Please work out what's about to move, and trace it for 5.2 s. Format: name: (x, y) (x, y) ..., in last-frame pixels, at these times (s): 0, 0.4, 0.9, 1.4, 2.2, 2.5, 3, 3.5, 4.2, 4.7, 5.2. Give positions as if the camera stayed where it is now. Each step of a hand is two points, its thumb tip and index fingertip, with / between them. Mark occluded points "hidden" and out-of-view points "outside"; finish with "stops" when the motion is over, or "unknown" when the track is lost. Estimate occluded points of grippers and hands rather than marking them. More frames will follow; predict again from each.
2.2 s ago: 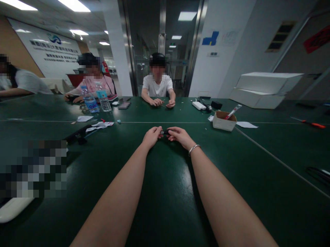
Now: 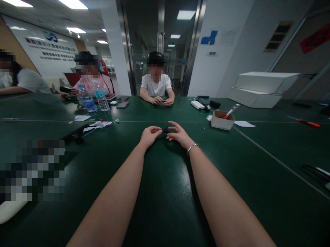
left hand: (163, 132)/(161, 130) (164, 132)/(162, 130) (163, 131)/(162, 130) (162, 131)/(161, 130) (162, 130)/(161, 129) (162, 130)/(161, 129) (163, 131)/(162, 130) (162, 130)/(161, 130) (163, 132)/(162, 131) (162, 129)/(161, 133) (159, 126)/(158, 134)

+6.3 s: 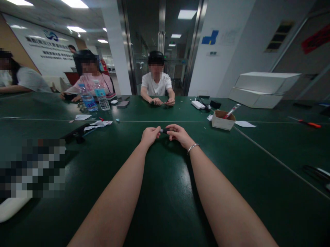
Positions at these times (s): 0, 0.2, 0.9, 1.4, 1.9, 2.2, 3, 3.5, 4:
left hand: (160, 127)/(159, 135) (160, 127)/(159, 135) (160, 126)/(159, 135) (161, 127)/(160, 135) (162, 128)/(161, 133) (162, 130)/(162, 128) (164, 131)/(162, 133) (162, 128)/(161, 135) (164, 129)/(162, 130)

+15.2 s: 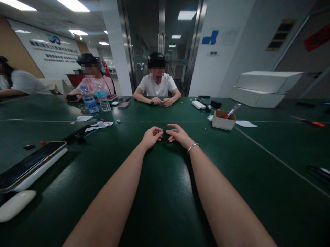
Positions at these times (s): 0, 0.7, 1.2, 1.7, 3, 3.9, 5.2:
left hand: (165, 134)/(162, 131) (161, 131)/(160, 131) (162, 131)/(162, 134) (161, 128)/(161, 137) (161, 127)/(160, 137) (160, 128)/(159, 139) (160, 129)/(163, 131)

